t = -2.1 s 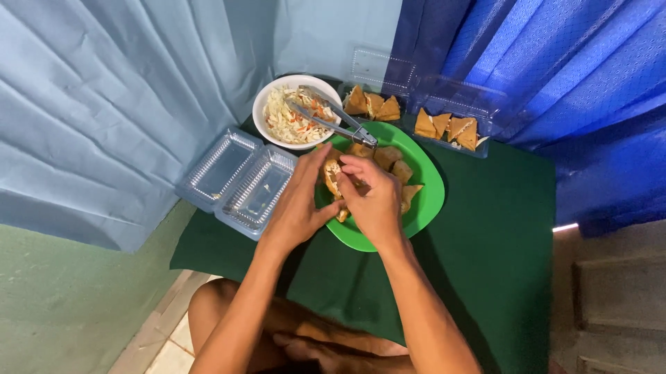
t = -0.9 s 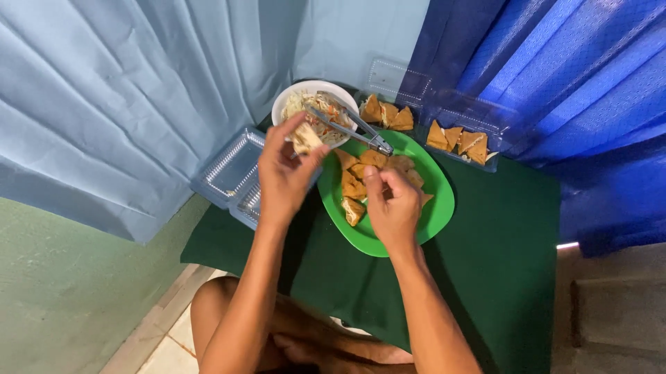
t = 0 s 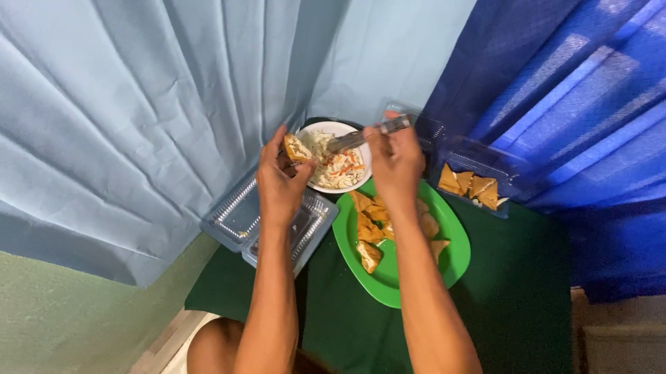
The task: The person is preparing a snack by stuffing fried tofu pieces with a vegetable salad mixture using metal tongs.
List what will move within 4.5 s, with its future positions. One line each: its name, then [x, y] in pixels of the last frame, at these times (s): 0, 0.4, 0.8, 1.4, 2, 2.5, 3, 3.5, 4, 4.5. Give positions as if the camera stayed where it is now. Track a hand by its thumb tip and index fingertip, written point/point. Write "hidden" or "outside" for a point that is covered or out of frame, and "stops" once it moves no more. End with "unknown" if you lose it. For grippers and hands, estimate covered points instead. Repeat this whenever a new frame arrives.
metal tongs: [366, 135] [365, 131] [369, 132] [391, 118] [378, 132] [390, 142] [374, 152] [373, 151] [371, 152] [366, 153]
left hand: [316, 164]/[284, 129] [314, 165]/[283, 128] [307, 161]/[276, 128] [309, 164]/[280, 132] [309, 164]/[283, 132] [309, 166]/[282, 133] [318, 169]/[293, 133] stops
right hand: [368, 129]/[381, 117] [368, 125]/[372, 128] [370, 125]/[381, 118] [398, 110]/[403, 105] [383, 125]/[394, 119] [413, 137]/[418, 138] [396, 145]/[403, 145] [393, 145]/[401, 143] [394, 149]/[402, 145] [384, 151]/[394, 146]

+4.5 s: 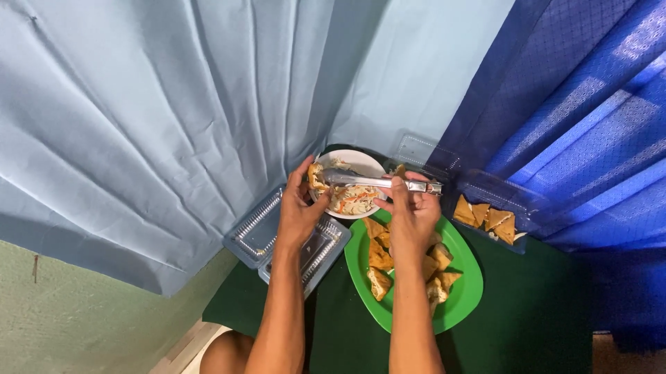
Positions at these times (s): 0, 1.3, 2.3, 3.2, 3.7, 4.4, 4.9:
metal tongs: [381, 182] [388, 181] [388, 182] [404, 183] [411, 184] [411, 183] [418, 182]
left hand: [337, 196]/[316, 158] [332, 198]/[316, 161] [325, 193]/[315, 159] [325, 187]/[315, 165] [315, 184]/[303, 160] [327, 183]/[316, 161] [327, 185]/[318, 165]
right hand: [399, 181]/[409, 176] [400, 182]/[417, 173] [405, 182]/[420, 173] [420, 181]/[435, 175] [414, 181]/[432, 177] [413, 181]/[430, 177] [428, 181]/[445, 178]

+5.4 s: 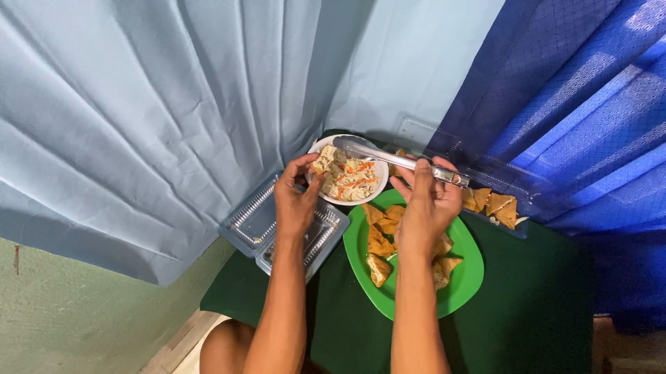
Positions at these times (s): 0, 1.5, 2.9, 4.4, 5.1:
metal tongs: [401, 161] [418, 167] [426, 167] [406, 167] [402, 170]
right hand: [425, 163]/[439, 160] [426, 165]/[444, 161] [447, 166]/[462, 163] [430, 166]/[444, 158] [427, 171]/[439, 161]

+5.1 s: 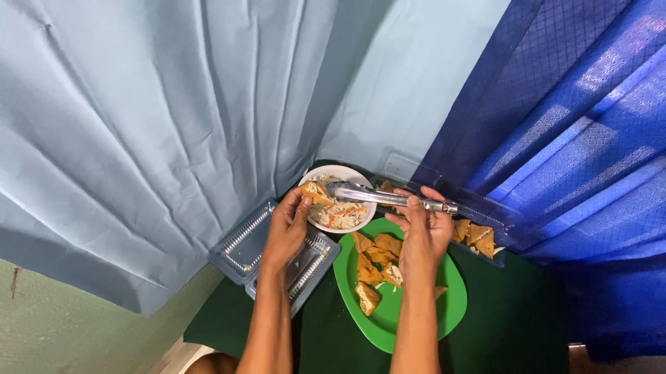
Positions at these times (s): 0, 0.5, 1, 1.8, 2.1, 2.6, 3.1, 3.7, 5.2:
metal tongs: [391, 198] [391, 199] [387, 199] [415, 198] [409, 196] [409, 199] [406, 199] [420, 195] [388, 196]
left hand: [312, 198]/[320, 190] [314, 199]/[323, 190] [317, 200]/[325, 192] [321, 200]/[303, 190] [330, 202]/[307, 189] [327, 197]/[309, 184] [326, 197]/[311, 181] [322, 195]/[313, 178] [309, 193]/[316, 171]
right hand: [415, 200]/[426, 190] [412, 198]/[425, 190] [405, 197]/[418, 187] [422, 197]/[441, 191] [415, 194]/[434, 190] [414, 194]/[429, 188] [412, 195]/[428, 187] [439, 195]/[453, 190] [405, 196]/[422, 184]

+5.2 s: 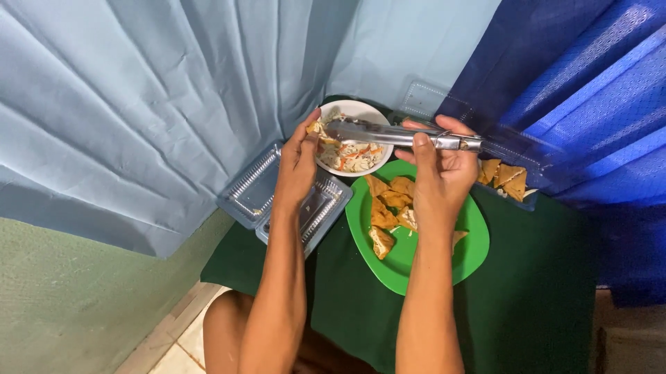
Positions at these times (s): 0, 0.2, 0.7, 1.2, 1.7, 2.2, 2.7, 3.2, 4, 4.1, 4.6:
metal tongs: [402, 136] [406, 134] [410, 137] [407, 137] [398, 137] [406, 136] [390, 133] [384, 139] [402, 148] stops
left hand: [312, 137]/[321, 112] [310, 135]/[314, 109] [298, 131]/[298, 110] [298, 130]/[298, 112] [297, 130]/[298, 112] [298, 128]/[300, 111] [303, 133]/[308, 117] stops
right hand: [422, 135]/[443, 120] [425, 131]/[448, 117] [413, 133]/[436, 125] [416, 133]/[436, 126] [399, 135]/[420, 125] [416, 135]/[435, 125] [409, 134]/[427, 122] [403, 136]/[421, 125] [412, 144]/[432, 142] [412, 144]/[430, 142] [408, 147]/[426, 144]

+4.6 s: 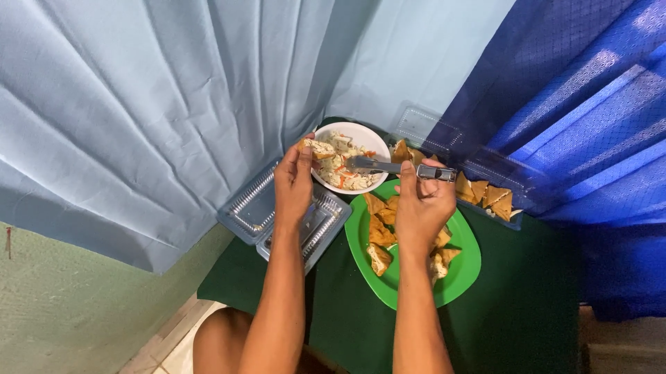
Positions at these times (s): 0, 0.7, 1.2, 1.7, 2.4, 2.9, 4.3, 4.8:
fried tofu piece: [317, 149] [325, 145] [327, 149] [332, 146] [328, 149] [327, 146] stops
metal tongs: [402, 169] [415, 161] [402, 164] [414, 164] [395, 167] [432, 167] [414, 131] [411, 129]
left hand: [308, 149]/[315, 136] [320, 154]/[318, 131] [334, 163]/[325, 138] [330, 164]/[324, 140] [332, 164]/[328, 138] [325, 162]/[320, 136] [325, 157]/[319, 133] [321, 155]/[318, 133]
right hand: [407, 165]/[423, 162] [444, 161]/[451, 164] [420, 163]/[436, 164] [431, 165]/[449, 165] [405, 166]/[423, 157] [442, 165]/[463, 161] [442, 123]/[452, 118] [433, 120]/[443, 112]

